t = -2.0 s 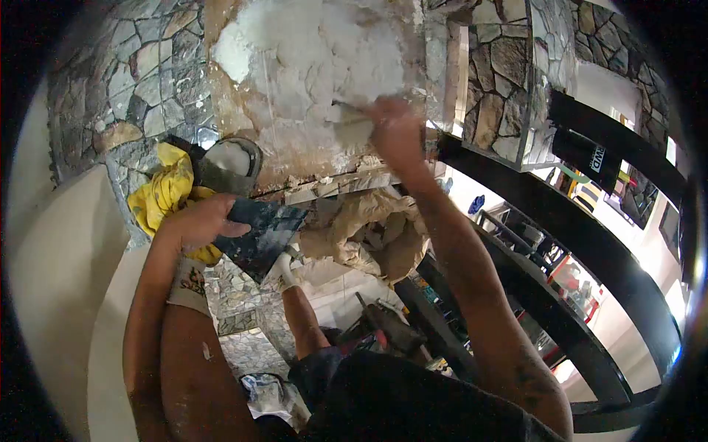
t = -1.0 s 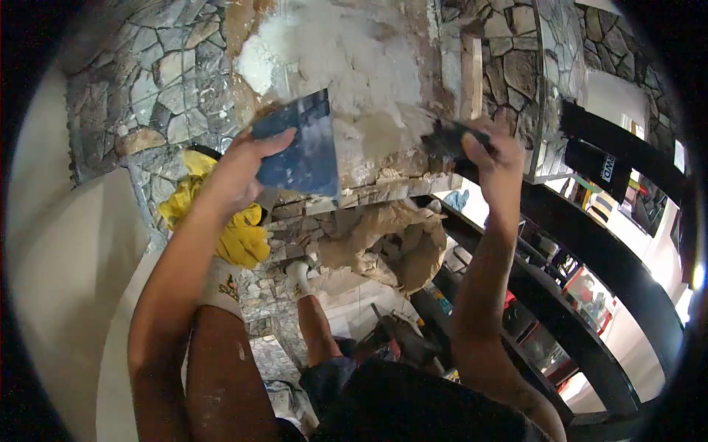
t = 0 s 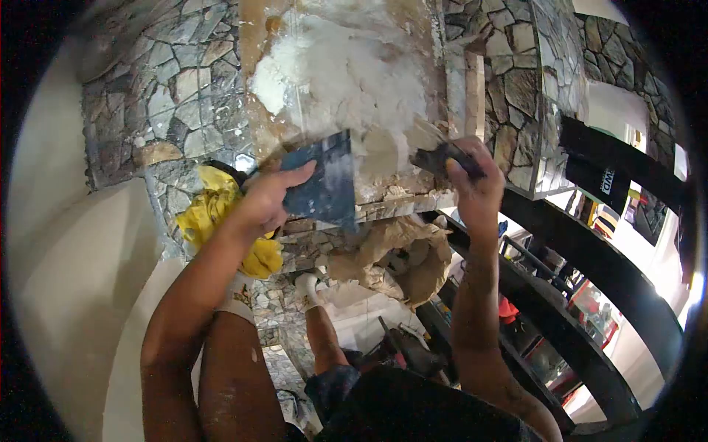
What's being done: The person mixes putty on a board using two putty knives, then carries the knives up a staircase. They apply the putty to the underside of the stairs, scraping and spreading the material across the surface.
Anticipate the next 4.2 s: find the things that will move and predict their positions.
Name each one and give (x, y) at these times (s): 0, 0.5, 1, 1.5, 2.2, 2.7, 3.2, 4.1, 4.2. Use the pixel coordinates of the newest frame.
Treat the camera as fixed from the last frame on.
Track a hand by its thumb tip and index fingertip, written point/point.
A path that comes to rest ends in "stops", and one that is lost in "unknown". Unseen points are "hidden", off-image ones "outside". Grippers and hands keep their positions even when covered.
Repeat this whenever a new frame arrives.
blue steel putty knife: (322, 182) (369, 152) (388, 187) (339, 183) (356, 237) (358, 205) (388, 211) (360, 176) (365, 186)
dark steel putty knife: (445, 160) (410, 207) (450, 167) (463, 149) (417, 208) (429, 227) (442, 223) (456, 207) (454, 209)
left hand: (312, 167)/(322, 161) (359, 150)/(375, 157) (374, 156)/(386, 154) (335, 159)/(336, 152) (371, 204)/(369, 188) (347, 176)/(353, 174) (388, 202)/(383, 181) (348, 169)/(346, 151) (358, 176)/(357, 158)
right hand: (450, 161)/(452, 149) (416, 260)/(406, 253) (443, 218)/(448, 202) (476, 161)/(481, 143) (430, 175)/(436, 154) (446, 206)/(432, 188) (433, 197)/(415, 181) (461, 188)/(437, 187) (460, 191)/(432, 188)

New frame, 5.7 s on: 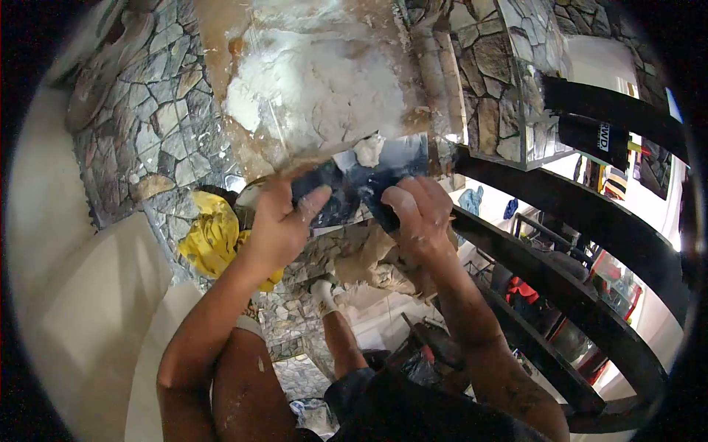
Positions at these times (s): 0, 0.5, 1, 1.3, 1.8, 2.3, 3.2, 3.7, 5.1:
blue steel putty knife: (326, 193) (336, 171) (310, 230) (316, 240) (311, 236) (300, 175) (304, 180) (317, 196) hidden
dark steel putty knife: (389, 175) (375, 218) (411, 181) (373, 160) (393, 161) (350, 176) (331, 191) (368, 203) (409, 315)
left hand: (330, 192)/(329, 177) (316, 147)/(312, 154) (293, 212)/(297, 213) (315, 231)/(311, 222) (304, 229)/(298, 214) (297, 174)/(291, 168) (286, 164)/(291, 161) (295, 177)/(306, 169) unknown
right hand: (388, 210)/(385, 192) (393, 235)/(400, 212) (421, 197)/(419, 164) (397, 175)/(373, 151) (411, 169)/(395, 151) (363, 186)/(365, 157) (375, 220)/(345, 186) (356, 249)/(366, 221) (427, 332)/(420, 317)

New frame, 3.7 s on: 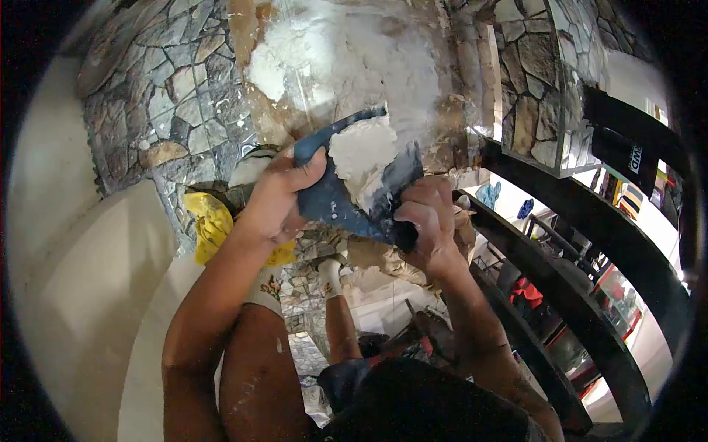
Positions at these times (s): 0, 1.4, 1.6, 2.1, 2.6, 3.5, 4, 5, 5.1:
dark steel putty knife: (400, 190) (421, 309) (428, 309) (523, 260) (588, 113) hidden hidden hidden hidden
right hand: (382, 238)/(397, 210) (437, 327)/(432, 311) (444, 328)/(439, 308) (520, 305)/(529, 269) unknown

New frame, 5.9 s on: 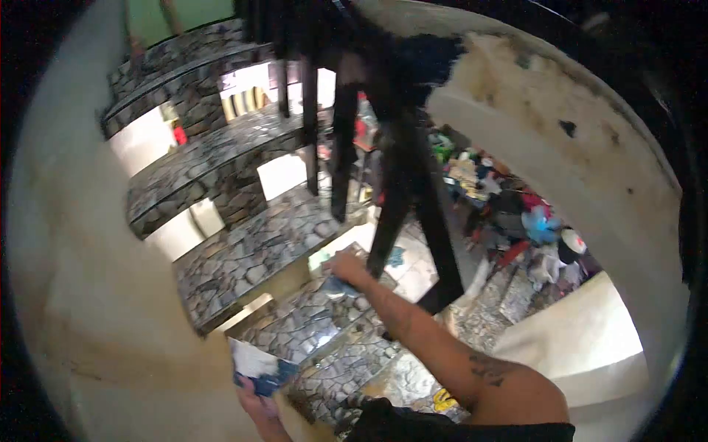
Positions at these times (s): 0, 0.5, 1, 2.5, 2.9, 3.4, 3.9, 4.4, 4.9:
blue steel putty knife: (261, 368) (349, 326) (359, 345) (506, 254) (458, 319) (410, 257) (377, 199) (372, 169) (400, 193)
dark steel putty knife: (340, 287) (484, 414) (472, 418) (492, 395) (472, 338) (473, 275) (580, 299) (489, 246) (436, 207)
clear plastic jar with green rim: (330, 267) (341, 280) (341, 280) (341, 280) (341, 280) hidden hidden hidden hidden
left hand: (242, 378)/(245, 368) (335, 321)/(343, 309) (347, 337)/(354, 329) (491, 254)/(496, 253) (451, 287)/(457, 296) (384, 223)/(407, 233) (352, 162)/(377, 180) (351, 136)/(370, 147) (389, 154)/(397, 187)
right hand: (327, 260)/(338, 257) (487, 398)/(488, 399) (466, 409)/(468, 411) (516, 399)/(512, 390) (496, 359)/(488, 349) (451, 299)/(464, 290) (563, 322)/(586, 305) (501, 299)/(530, 276) (439, 256)/(426, 193)

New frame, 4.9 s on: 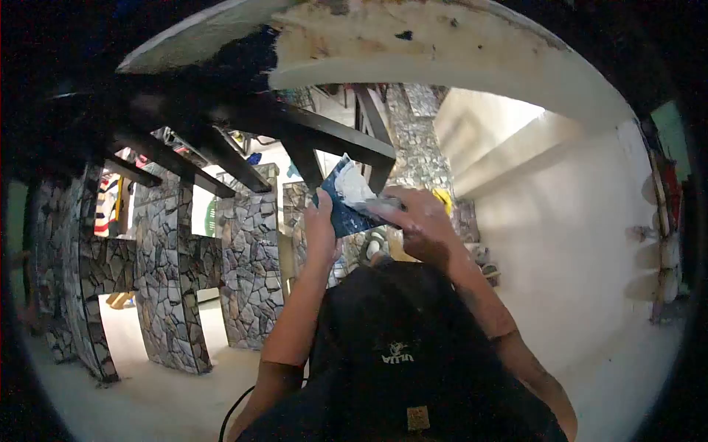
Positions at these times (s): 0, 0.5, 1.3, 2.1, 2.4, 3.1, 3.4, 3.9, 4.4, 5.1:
blue steel putty knife: (348, 199) (355, 197) (353, 206) (334, 183) (328, 181) (337, 181) (343, 185) (325, 202) (356, 200) (370, 210)
dark steel putty knife: (382, 204) (384, 230) (397, 226) (400, 210) (401, 208) (397, 193) (404, 183) (384, 189) (402, 195) (400, 202)
left hand: (324, 187)/(340, 194) (332, 182)/(343, 188) (335, 202)/(342, 191) (298, 189)/(308, 193) (296, 192)/(298, 189) (318, 193)/(314, 181) (326, 210)/(326, 179) (304, 213)/(304, 210) (352, 230)/(345, 194) (340, 246)/(366, 205)
right hand: (400, 221)/(375, 207) (405, 234)/(387, 227) (387, 247)/(387, 215) (410, 244)/(399, 233) (407, 243)/(399, 235) (402, 224)/(399, 216) (409, 216)/(410, 207) (433, 200)/(447, 176) (421, 207)/(412, 197) (411, 210)/(403, 197)

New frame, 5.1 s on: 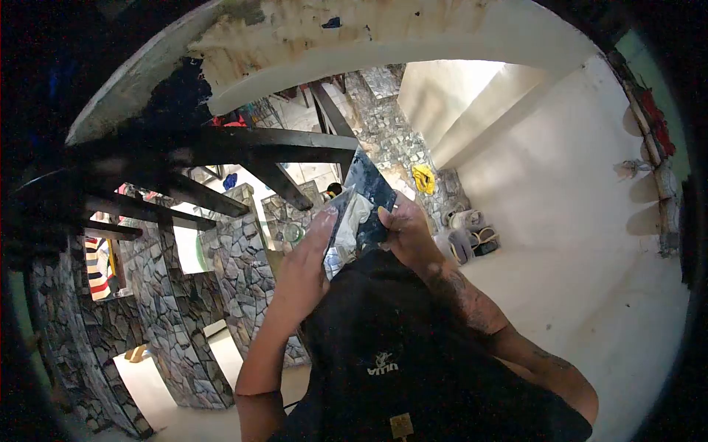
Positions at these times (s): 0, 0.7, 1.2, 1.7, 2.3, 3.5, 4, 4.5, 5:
blue steel putty knife: (337, 219) (296, 227) (298, 215) (299, 211) (314, 219) (326, 198) (327, 185) (345, 222) (410, 161)
dark steel putty knife: (368, 201) (394, 168) (377, 168) (369, 171) (386, 238) (403, 175) (387, 194) (461, 183) (439, 224)
left hand: (316, 263)/(331, 215) (290, 237)/(287, 225) (293, 223)/(286, 217) (294, 216)/(288, 208) (309, 219)/(314, 211) (316, 202)/(311, 186) (315, 187)/(308, 175) (327, 216)/(332, 208) (402, 155)/(407, 152)
right hand: (381, 207)/(371, 194) (406, 184)/(409, 175) (389, 180)/(397, 173) (380, 190)/(393, 178) (387, 249)/(367, 230) (403, 202)/(413, 169) (393, 207)/(388, 179) (469, 198)/(465, 189) (442, 235)/(442, 230)

